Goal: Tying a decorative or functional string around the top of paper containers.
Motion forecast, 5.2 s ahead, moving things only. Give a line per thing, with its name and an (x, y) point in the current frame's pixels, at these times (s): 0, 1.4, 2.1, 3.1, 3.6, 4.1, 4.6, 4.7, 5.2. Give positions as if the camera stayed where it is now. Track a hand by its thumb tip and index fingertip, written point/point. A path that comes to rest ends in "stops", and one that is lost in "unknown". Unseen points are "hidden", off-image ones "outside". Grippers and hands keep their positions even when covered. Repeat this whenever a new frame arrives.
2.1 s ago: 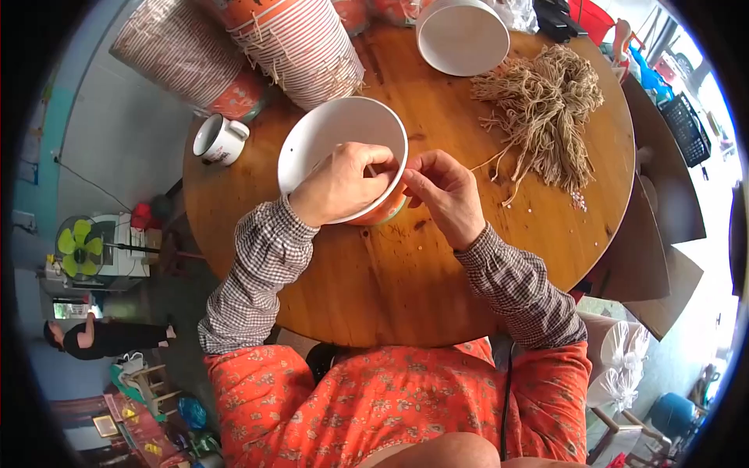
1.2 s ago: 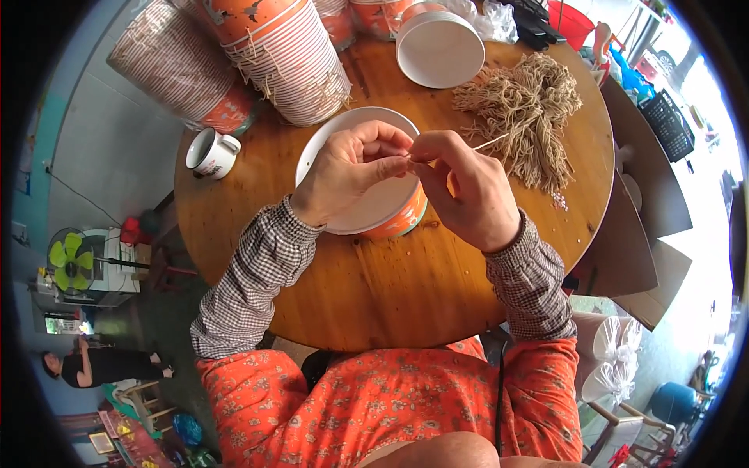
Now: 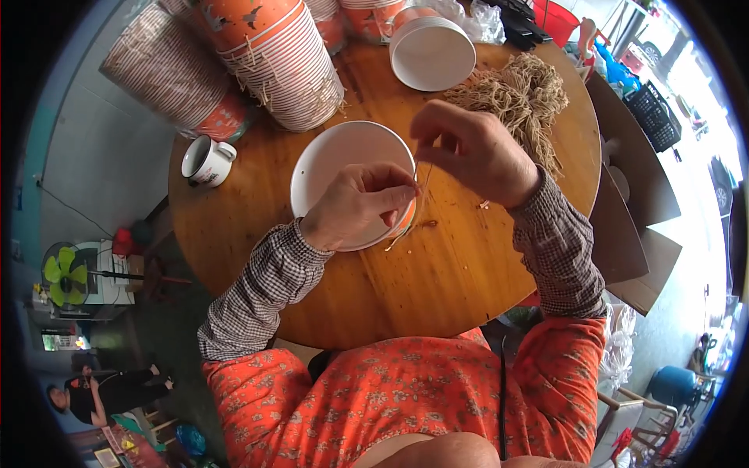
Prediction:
piece of twine: (419, 205) (409, 217) (406, 220) (407, 219) (412, 216) (412, 227) (406, 204) stops
left hand: (410, 192)/(418, 192) (405, 175)/(408, 182) (388, 169)/(402, 168) (382, 171)/(389, 164) (380, 179)/(387, 178) (374, 173)/(389, 172) (377, 183)/(377, 183) stops
right hand: (424, 152)/(423, 135) (453, 179)/(455, 170) (409, 169)/(406, 160) (400, 174)/(401, 165) (401, 172)/(402, 162) (393, 178)/(393, 166) (408, 165)/(411, 159) (404, 168)/(406, 166) (417, 156)/(417, 164)

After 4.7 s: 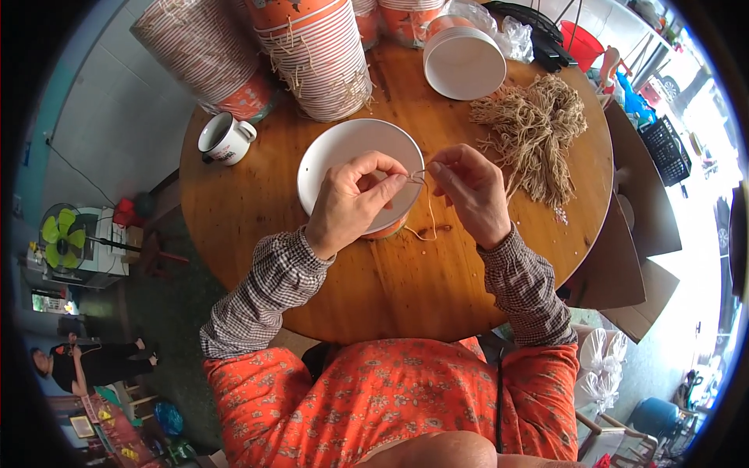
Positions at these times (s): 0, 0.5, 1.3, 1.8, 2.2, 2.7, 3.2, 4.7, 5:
orange paper bucket: (358, 161) (358, 161) (358, 161) (358, 161) (357, 182) (357, 145) (354, 115) stops
piece of twine: (431, 205) (433, 200) (435, 180) (426, 210) (419, 234) (332, 200) (335, 164) stops
left hand: (402, 180)/(398, 181) (401, 183)/(398, 182) (429, 181)/(427, 173) (424, 214)/(413, 215) (410, 231)/(403, 230) (326, 188)/(335, 184) (400, 178)/(445, 210) (416, 183)/(407, 166) (447, 142)/(435, 121)
right hand: (431, 169)/(432, 167) (445, 158)/(443, 167) (446, 156)/(444, 158) (551, 107)/(550, 96) (566, 190)/(567, 176) (606, 206)/(615, 201) (477, 158)/(464, 144) (458, 188)/(457, 189) (511, 170)/(508, 174)

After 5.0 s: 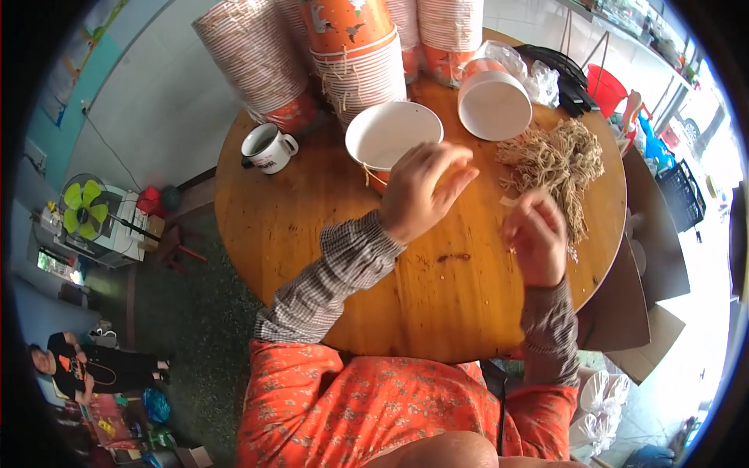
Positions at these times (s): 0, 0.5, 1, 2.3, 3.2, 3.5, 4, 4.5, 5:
orange paper bucket: (390, 140) (398, 142) (395, 199) (410, 211) (383, 224) stops
piece of twine: (372, 175) (421, 181) (451, 185) (441, 204) (430, 219) (423, 201) (371, 196) (419, 242) (422, 241)
left hand: (470, 176)/(461, 156) (432, 162)/(433, 147) (379, 256)/(385, 218) (428, 250)/(434, 227) (404, 211)/(406, 212) (405, 221)/(405, 218) (421, 247)/(423, 238) (406, 237)/(410, 243) (414, 240)/(417, 245)
right hand: (524, 205)/(521, 208) (537, 29)/(528, 25) (504, 210)/(502, 207) (435, 241)/(438, 238) (439, 261)/(432, 237) (448, 257)/(439, 232) (441, 265)/(420, 244) (435, 258)/(437, 233) (439, 249)/(436, 240)

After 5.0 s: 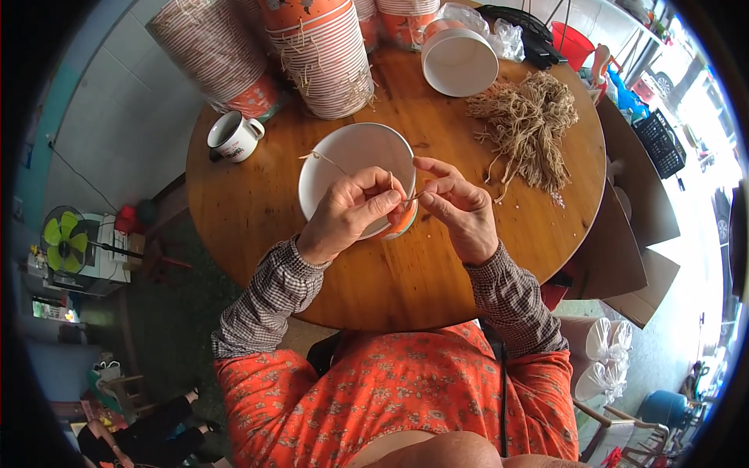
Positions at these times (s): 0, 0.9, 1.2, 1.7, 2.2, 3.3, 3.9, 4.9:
piece of twine: (405, 199) (421, 192) (426, 196) (368, 171) (405, 177) (398, 179) (394, 180) (372, 186)
left hand: (398, 194)/(401, 199) (421, 205)/(420, 206) (405, 206)/(403, 201) (401, 209)/(407, 206) (401, 211)/(402, 212) (386, 218)/(386, 210) (391, 207)/(391, 205) (372, 226)/(373, 219)
right hand: (424, 200)/(420, 193) (438, 198)/(441, 191) (456, 189)/(458, 183) (407, 209)/(408, 197) (420, 217)/(420, 208) (407, 223)/(410, 214) (409, 223)/(414, 215) (389, 229)/(393, 222)

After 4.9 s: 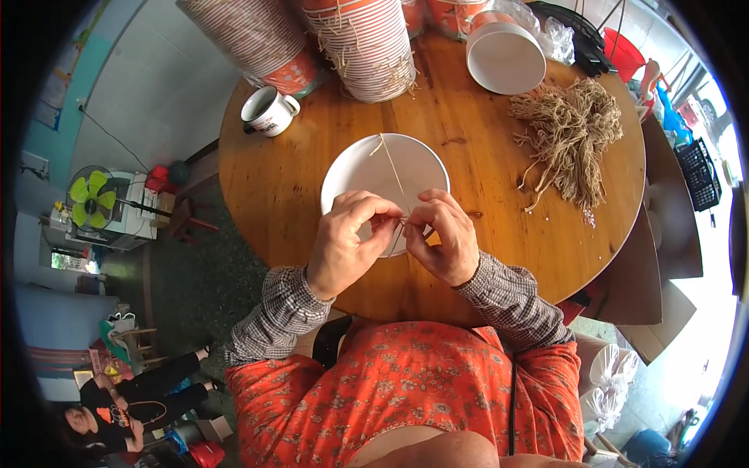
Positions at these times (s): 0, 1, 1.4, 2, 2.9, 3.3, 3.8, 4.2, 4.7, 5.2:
orange paper bucket: (385, 187) (385, 187) (385, 187) (385, 187) (385, 187) (385, 187) (432, 149) (453, 26) outside outside
piece of twine: (398, 181) (396, 171) (428, 190) (447, 178) (451, 188) (460, 181) (439, 211) hidden hidden hidden
left hand: (393, 222)/(394, 215) (408, 204)/(420, 204) (410, 221)/(411, 219) (414, 216)/(412, 206) (407, 221)/(402, 215) (404, 211)/(406, 206) (405, 205)/(410, 196) (351, 37)/(349, 31) outside/(318, 4) outside
right hand: (410, 227)/(414, 222) (421, 211)/(420, 196) (438, 190)/(436, 181) (437, 214)/(433, 196) (494, 170)/(489, 161) (498, 169)/(501, 159) (468, 237)/(463, 220) (494, 221)/(491, 199) (490, 214)/(486, 201) (488, 221)/(485, 207)

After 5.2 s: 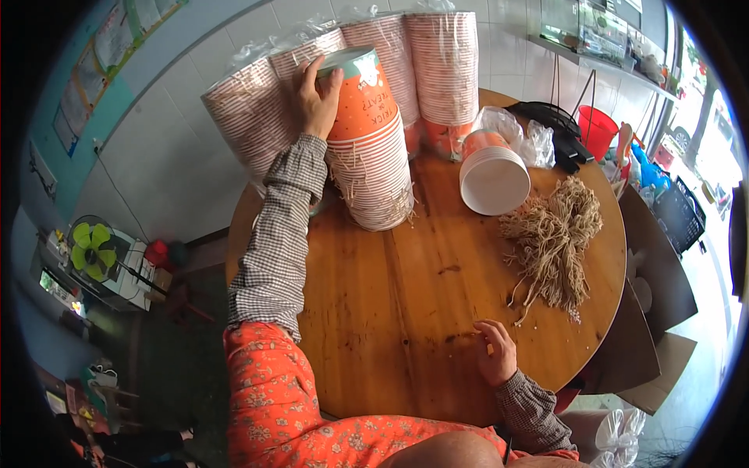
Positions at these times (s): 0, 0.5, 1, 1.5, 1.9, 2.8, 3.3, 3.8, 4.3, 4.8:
orange paper bucket: (494, 179) (497, 180) (477, 179) (460, 195) (459, 204) (392, 265) stops
short stack of nested paper buckets: (485, 143) (485, 143) (482, 142) (455, 150) (452, 153) (502, 205) stops
piece of twine: hidden hidden hidden hidden hidden hidden (496, 304) (490, 290) (497, 293) (491, 297)
left hand: (340, 71)/(321, 51) (392, 231)/(383, 210) (403, 266)/(403, 254) (417, 262)/(411, 244) (433, 224)/(425, 208) (354, 287)/(333, 262) (427, 323)/(424, 330) (433, 325)/(430, 323) (421, 318)/(433, 330) (431, 323)/(428, 324)
right hand: (483, 337)/(479, 326) (522, 176)/(530, 166) (503, 168)/(508, 165) (486, 183)/(487, 174) (488, 193)/(487, 178) (511, 299)/(511, 295) (436, 332)/(434, 323) (446, 325)/(449, 317) (451, 319)/(454, 317) (443, 327)/(446, 321)

